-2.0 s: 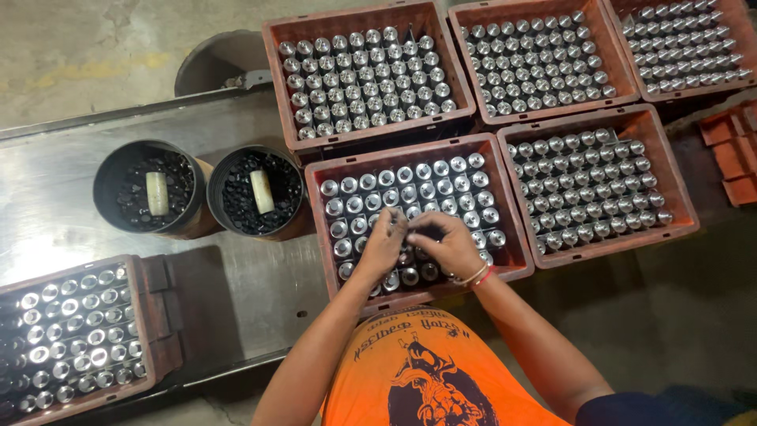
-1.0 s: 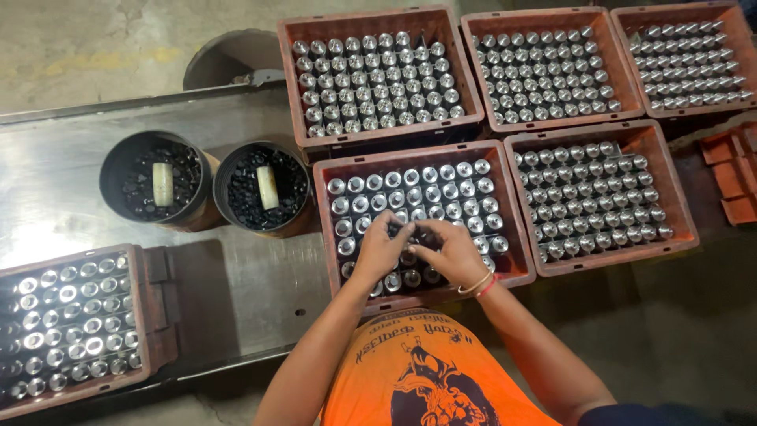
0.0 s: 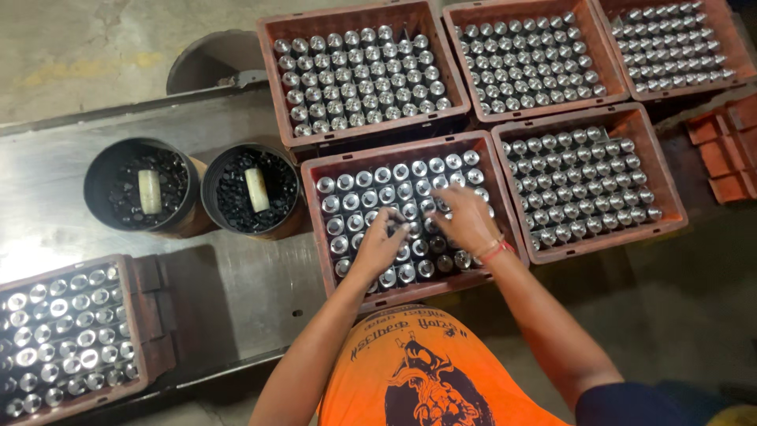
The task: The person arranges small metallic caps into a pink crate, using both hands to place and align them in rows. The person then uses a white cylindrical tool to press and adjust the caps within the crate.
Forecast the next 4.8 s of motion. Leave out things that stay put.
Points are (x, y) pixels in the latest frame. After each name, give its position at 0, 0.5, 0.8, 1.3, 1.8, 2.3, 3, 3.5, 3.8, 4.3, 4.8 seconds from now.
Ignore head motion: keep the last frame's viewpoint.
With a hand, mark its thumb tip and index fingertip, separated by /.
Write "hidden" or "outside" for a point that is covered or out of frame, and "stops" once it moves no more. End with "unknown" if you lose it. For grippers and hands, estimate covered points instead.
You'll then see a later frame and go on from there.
left hand: (409, 227)/(403, 220) (397, 227)/(406, 217) (398, 220)/(403, 219) (416, 230)/(412, 221) (391, 216)/(402, 221) (417, 272)/(423, 243) (387, 199)/(383, 202) (383, 207)/(386, 207) (408, 200)/(404, 192) (420, 234)/(415, 229) (416, 238)/(410, 232)
right hand: (428, 217)/(431, 197) (453, 222)/(453, 212) (454, 223)/(452, 218) (426, 229)/(424, 225) (435, 229)/(436, 217) (415, 280)/(413, 273) (478, 229)/(477, 221) (482, 230)/(479, 219) (462, 240)/(462, 229) (468, 246)/(458, 238) (460, 240)/(466, 228)

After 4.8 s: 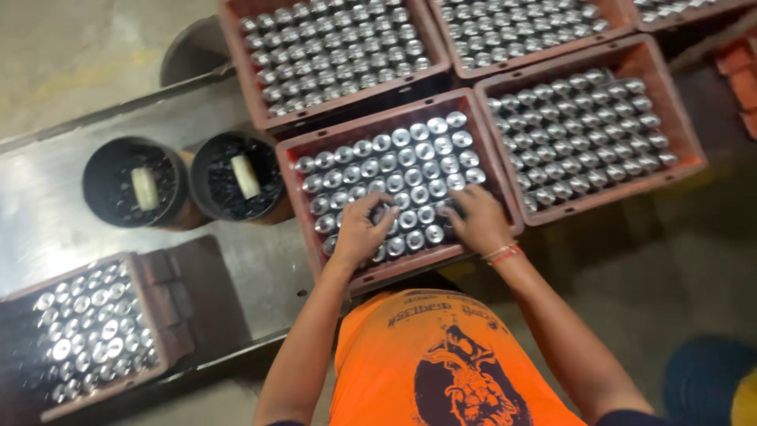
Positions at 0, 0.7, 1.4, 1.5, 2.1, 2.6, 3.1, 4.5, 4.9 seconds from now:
handful of small black caps: hidden (225, 122) (413, 226) (401, 212) (387, 210) (383, 210) (382, 210) (428, 214) (431, 210)
left hand: (397, 210)/(391, 204) (216, 102)/(222, 95) (424, 225)/(431, 189) (408, 204)/(412, 185) (388, 198)/(392, 193) (393, 206)/(394, 203) (392, 205)/(394, 204) (445, 211)/(443, 212) (436, 205)/(447, 209)
right hand: (445, 208)/(450, 195) (448, 199)/(457, 187) (431, 230)/(431, 217) (437, 227)/(440, 217) (433, 234)/(435, 231) (433, 226)/(434, 224) (435, 215)/(435, 202) (454, 230)/(459, 209) (474, 224)/(475, 212)

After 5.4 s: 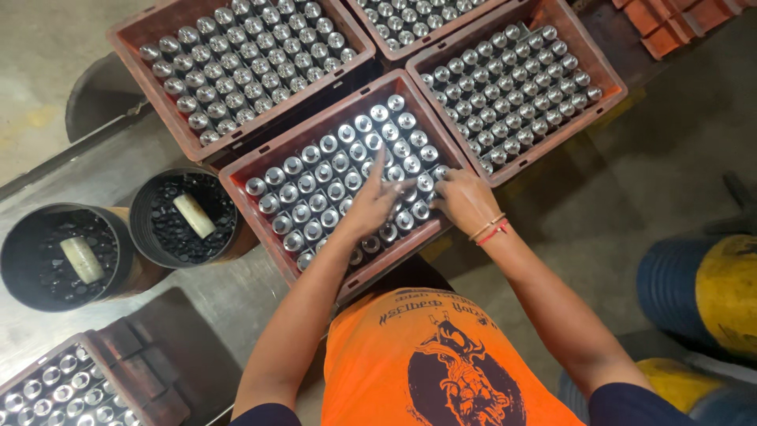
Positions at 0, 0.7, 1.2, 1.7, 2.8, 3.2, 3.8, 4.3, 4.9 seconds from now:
handful of small black caps: (394, 199) (378, 180) (390, 187) (362, 167) (371, 168) (347, 155) (365, 166) hidden hidden
left hand: (399, 188)/(378, 148) (378, 183)/(382, 158) (391, 178)/(372, 134) (364, 171)/(363, 151) (378, 184)/(378, 165) (363, 164)/(350, 147) (375, 179)/(353, 125) (359, 166)/(329, 128) (212, 195)/(208, 181)
right hand: (431, 200)/(435, 191) (426, 185)/(427, 182) (398, 190)/(400, 172) (415, 165)/(415, 159) (413, 149)/(408, 139) (402, 142)/(403, 139) (384, 174)/(376, 159) (389, 146)/(387, 134) (383, 129)/(392, 126)

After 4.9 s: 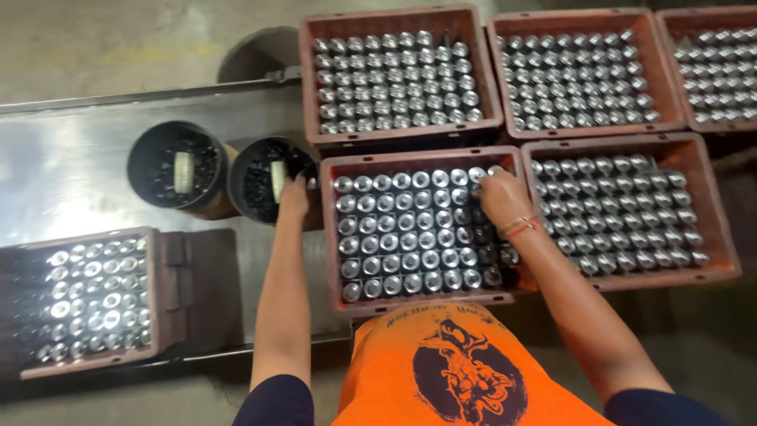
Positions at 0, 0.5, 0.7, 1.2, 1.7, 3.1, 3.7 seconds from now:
handful of small black caps: hidden hidden hidden (256, 187) (375, 206) (429, 191) (420, 186)
left hand: (305, 173)/(307, 161) (329, 187)/(328, 187) (313, 176)/(316, 179) (233, 168)/(250, 167) (374, 181)/(381, 193) (441, 187)/(442, 189) (430, 171)/(434, 179)
right hand: (475, 190)/(483, 192) (476, 193)/(486, 189) (471, 198)/(481, 189) (473, 195)/(484, 186) (455, 204)/(452, 197) (446, 198)/(450, 187) (504, 171)/(502, 166)

